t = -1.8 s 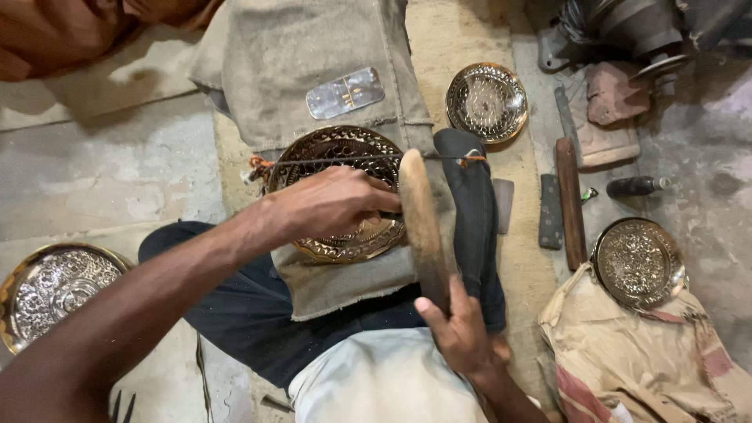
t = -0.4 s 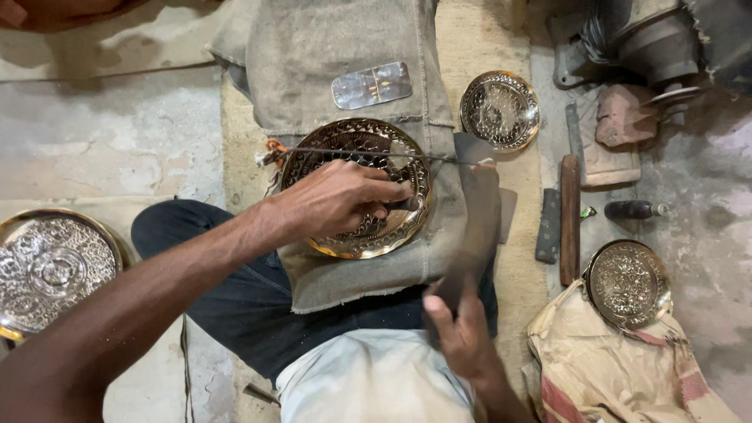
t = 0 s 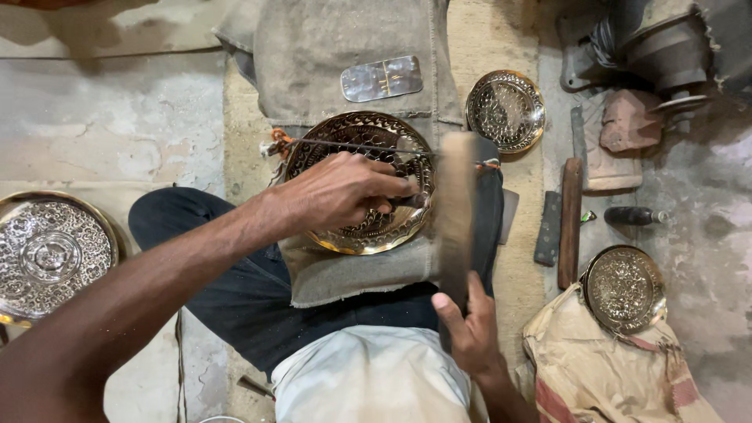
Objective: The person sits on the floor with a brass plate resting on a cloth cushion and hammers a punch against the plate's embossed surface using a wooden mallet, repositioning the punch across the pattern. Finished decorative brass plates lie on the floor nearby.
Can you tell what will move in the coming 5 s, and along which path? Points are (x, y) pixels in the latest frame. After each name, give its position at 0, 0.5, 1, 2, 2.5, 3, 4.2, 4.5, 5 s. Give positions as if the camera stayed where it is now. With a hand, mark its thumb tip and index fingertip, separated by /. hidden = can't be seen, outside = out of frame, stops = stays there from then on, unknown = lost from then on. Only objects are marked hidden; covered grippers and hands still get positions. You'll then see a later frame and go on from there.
wooden mallet stick: (456, 229) (503, 195) (464, 194) (520, 208) (459, 199) (472, 186) (447, 113) (477, 161) (457, 188)
small metal punch: (408, 195) (394, 189) (388, 186) (392, 191) (389, 191) (392, 190) (396, 178) (411, 193) (403, 197)
left hand: (384, 205)/(421, 191) (382, 203)/(403, 178) (373, 201)/(393, 174) (375, 206)/(393, 178) (375, 206)/(394, 179) (373, 203)/(395, 179) (381, 191)/(404, 169) (390, 208)/(423, 188) (387, 213)/(416, 190)
right hand: (440, 295)/(443, 273) (486, 236)/(508, 232) (502, 224)/(502, 200) (488, 217)/(500, 212) (496, 216)/(505, 215) (495, 224)/(495, 203) (450, 173)/(474, 160) (490, 195)/(508, 182) (495, 217)/(499, 198)

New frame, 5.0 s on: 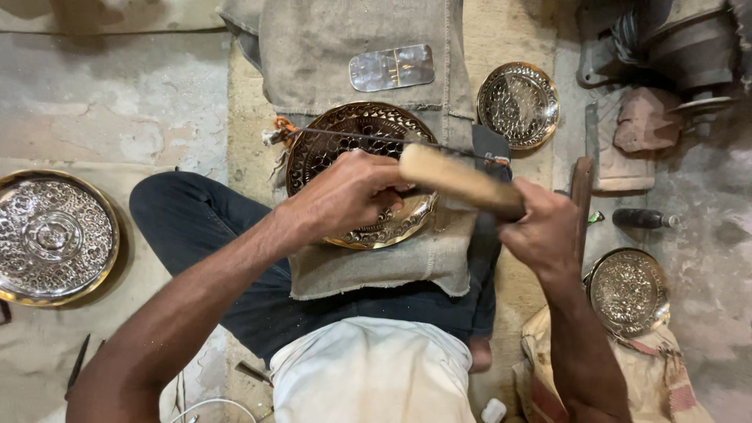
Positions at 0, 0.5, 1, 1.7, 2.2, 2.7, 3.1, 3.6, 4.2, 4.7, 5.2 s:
wooden mallet stick: (463, 183) (501, 166) (461, 166) (466, 165) (518, 162) (502, 192) (484, 201) (497, 187) (491, 202) (480, 189) (490, 178)
small metal punch: (408, 190) (418, 181) (420, 186) (422, 185) (429, 185) (414, 191) (414, 193) (417, 193) (419, 193) (418, 192) (413, 187)
left hand: (391, 206)/(422, 184) (399, 198)/(422, 173) (389, 197)/(430, 173) (395, 199)/(435, 171) (399, 200)/(427, 177) (398, 212)/(420, 185) (397, 209)/(418, 185) (397, 210)/(422, 183) (387, 210)/(413, 188) (380, 207)/(406, 188) (382, 204)/(413, 182)
right hand: (501, 214)/(506, 195) (493, 193)/(498, 177) (501, 200)/(504, 186) (494, 216)/(495, 189) (493, 199)/(509, 198) (499, 218)/(520, 207) (521, 221)/(525, 210) (510, 218)/(515, 207) (506, 222)/(513, 216) (507, 230)/(507, 207) (507, 222)/(511, 197)

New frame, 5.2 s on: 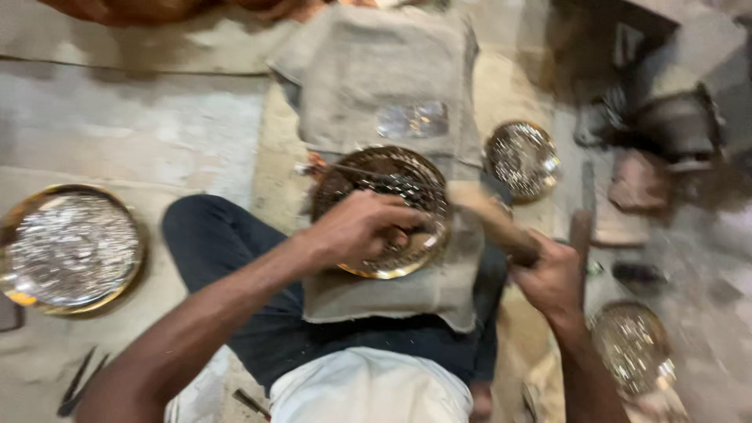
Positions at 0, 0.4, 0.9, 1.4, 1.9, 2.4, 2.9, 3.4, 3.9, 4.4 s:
wooden mallet stick: (493, 223) (505, 180) (430, 168) (462, 153) (469, 157) (463, 186) (450, 192) (431, 225) (417, 230) (441, 209)
small metal punch: (421, 226) hidden hidden hidden hidden (414, 317) (358, 216) (377, 223) (380, 223) (386, 222)
left hand: (390, 239)/(421, 221) (449, 311)/(470, 289) outside outside (406, 372)/(409, 344) (419, 323)/(430, 294) (357, 245)/(358, 216) (365, 241)/(381, 217) stops
right hand: (509, 266)/(513, 243) (529, 214)/(527, 186) (475, 191)/(458, 160) (469, 205)/(473, 177) (453, 217)/(462, 206) (447, 234)/(460, 223) (440, 254)/(460, 226) (439, 304)/(444, 270) (446, 299)/(455, 269) (458, 297)/(465, 276)

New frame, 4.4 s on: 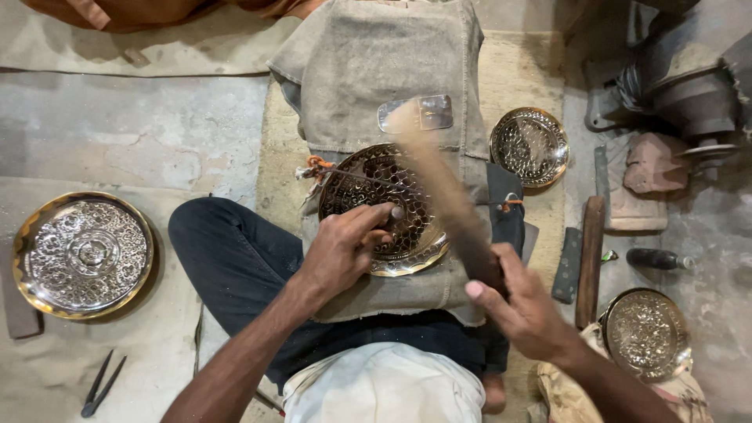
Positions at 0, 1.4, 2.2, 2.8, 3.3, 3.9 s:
wooden mallet stick: (449, 202) (479, 185) (524, 230) (457, 248) (451, 217) (450, 222)
small metal punch: (394, 217) (398, 216) (428, 240) (416, 238) (410, 226) (411, 227)
left hand: (374, 234)/(392, 209) (371, 229)/(403, 203) (394, 253)/(434, 230) (402, 249)/(425, 232) (399, 242)/(416, 212) (400, 238)/(415, 214)
right hand: (469, 291)/(476, 269) (471, 277)/(477, 255) (496, 297)/(518, 260) (470, 305)/(486, 267) (486, 282)/(498, 236) (493, 272)/(505, 230)

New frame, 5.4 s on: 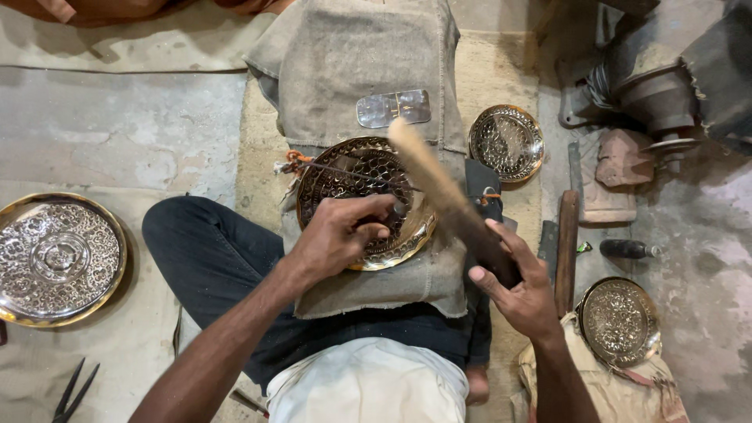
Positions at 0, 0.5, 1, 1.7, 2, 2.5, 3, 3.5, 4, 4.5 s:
wooden mallet stick: (454, 204) (461, 180) (445, 195) (457, 186) (470, 173) (453, 192) (433, 191) (441, 181) (461, 165) (424, 201)
left hand: (387, 231)/(397, 204) (390, 229)/(397, 200) (388, 229)/(397, 201) (373, 225)/(395, 198) (372, 226)/(395, 199) (384, 222)/(395, 194) (386, 219)/(389, 197) (371, 219)/(392, 197) stops
right hand: (476, 272)/(492, 226) (485, 255)/(506, 208) (474, 258)/(489, 209) (476, 257)/(491, 210) (480, 256)/(494, 208) (480, 261)/(499, 212) (472, 257)/(488, 206) (473, 255)/(488, 204) (478, 250)/(492, 202) (474, 256)/(481, 209)

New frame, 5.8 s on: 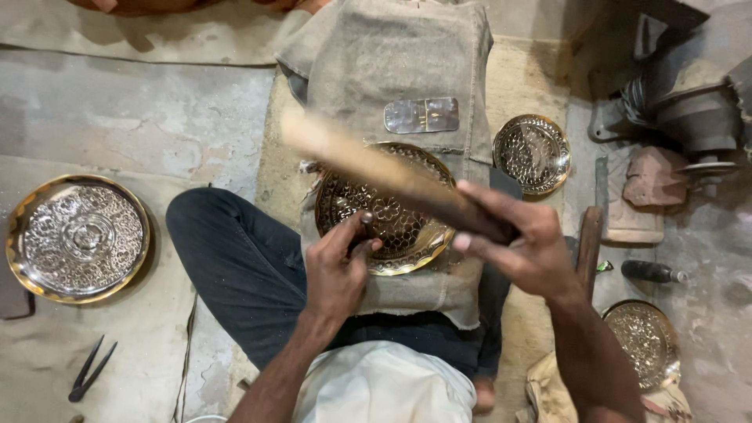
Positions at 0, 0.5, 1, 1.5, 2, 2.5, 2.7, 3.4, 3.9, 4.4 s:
wooden mallet stick: (399, 180) (395, 205) (390, 171) (395, 211) (403, 206) (423, 147) (418, 164) (434, 163) (413, 208) (450, 194)
small metal punch: (363, 223) (362, 227) (367, 226) (368, 233) (378, 227) (386, 218) (386, 218) (390, 217) (386, 224) (407, 227)
left hand: (369, 241)/(368, 213) (370, 239)/(370, 213) (363, 242)/(372, 213) (369, 238)/(381, 217) (381, 240)/(390, 216) (378, 235)/(388, 211) (377, 237)/(388, 211) (376, 238)/(390, 209) (379, 236)/(391, 211) (398, 249)/(412, 218)
right hand: (455, 245)/(460, 185) (446, 246)/(433, 195) (458, 241)/(445, 191) (455, 254)/(442, 202) (463, 253)/(453, 210) (468, 238)/(465, 189) (465, 246)/(465, 197) (468, 251)/(472, 199) (465, 253)/(466, 203) (477, 264)/(497, 219)

